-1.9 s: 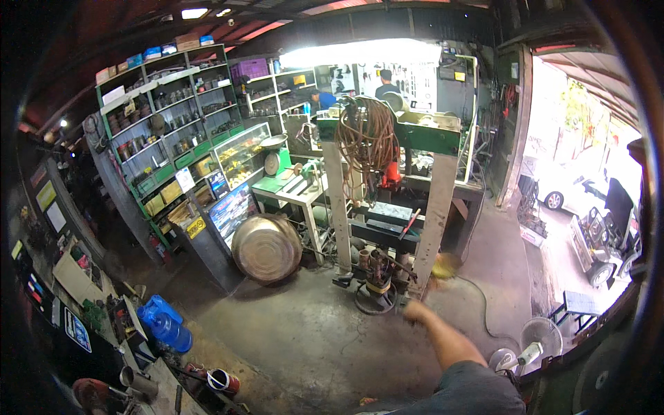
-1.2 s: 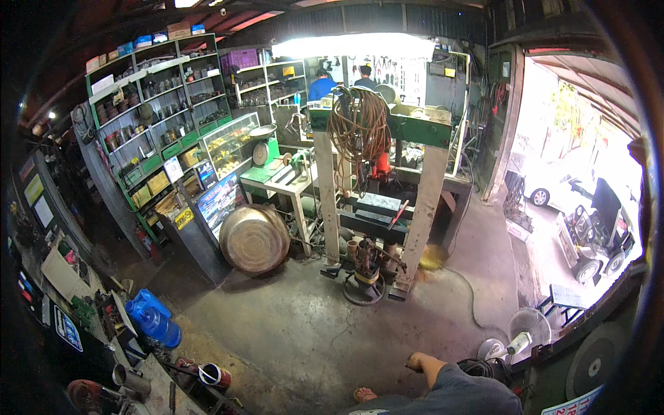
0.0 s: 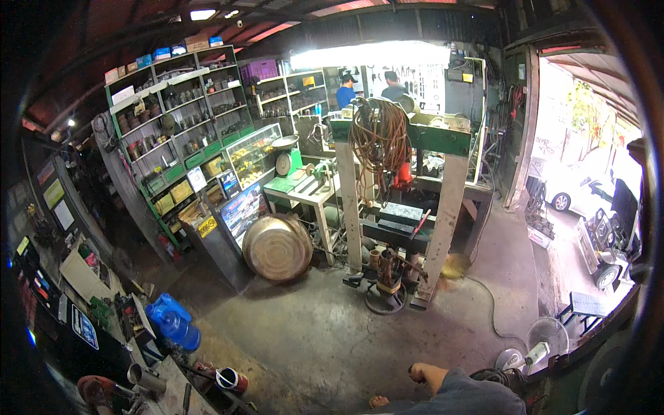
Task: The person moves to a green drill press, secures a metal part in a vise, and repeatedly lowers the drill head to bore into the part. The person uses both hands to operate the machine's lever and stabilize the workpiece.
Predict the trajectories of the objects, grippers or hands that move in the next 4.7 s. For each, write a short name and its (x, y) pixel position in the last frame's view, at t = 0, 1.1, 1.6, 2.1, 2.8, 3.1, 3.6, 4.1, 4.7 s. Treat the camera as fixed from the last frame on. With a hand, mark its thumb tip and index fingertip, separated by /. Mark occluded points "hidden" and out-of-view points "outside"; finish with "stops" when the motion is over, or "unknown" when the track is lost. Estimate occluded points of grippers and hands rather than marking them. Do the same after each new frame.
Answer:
right hand: (410, 378)/(414, 379) (409, 369)/(414, 373) (386, 218)/(396, 200) (417, 379)/(420, 374) (336, 373)/(334, 365) (279, 405)/(266, 396) outside/(257, 413) (388, 385)/(389, 383) (384, 387)/(388, 386)

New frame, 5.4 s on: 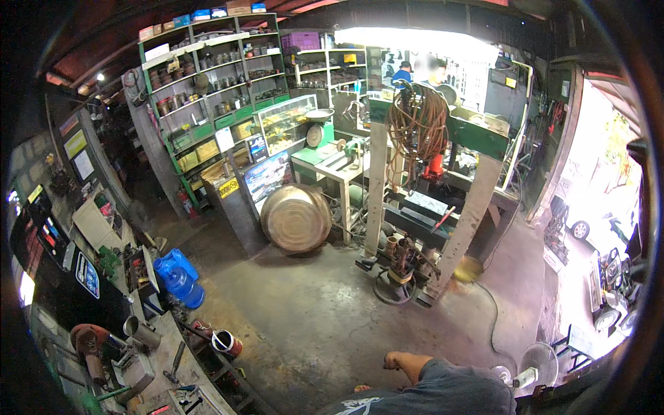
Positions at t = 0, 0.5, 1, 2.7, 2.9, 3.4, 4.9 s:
right hand: (384, 368)/(390, 369) (388, 374)/(390, 374) (386, 374)/(388, 374) (393, 378)/(401, 379) (390, 366)/(391, 367) (214, 351)/(219, 354) (126, 395)/(128, 393)

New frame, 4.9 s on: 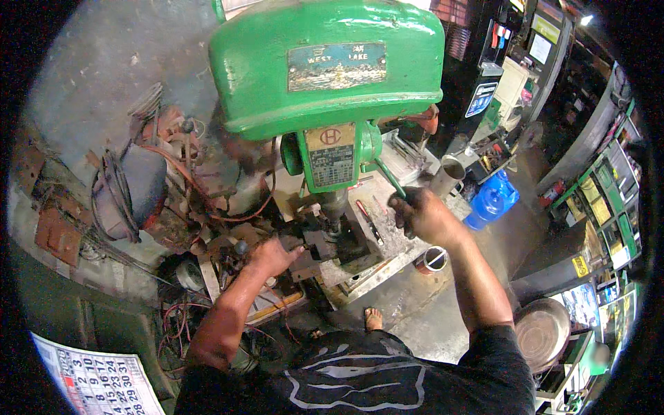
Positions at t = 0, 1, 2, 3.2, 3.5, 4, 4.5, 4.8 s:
green drill press feed lever: (390, 178) (376, 173) (367, 173) (363, 173) stops
right hand: (394, 207)/(395, 205) (368, 174)/(371, 173) (363, 179)/(364, 168) (366, 179)/(365, 171) (364, 177)/(364, 170) stops

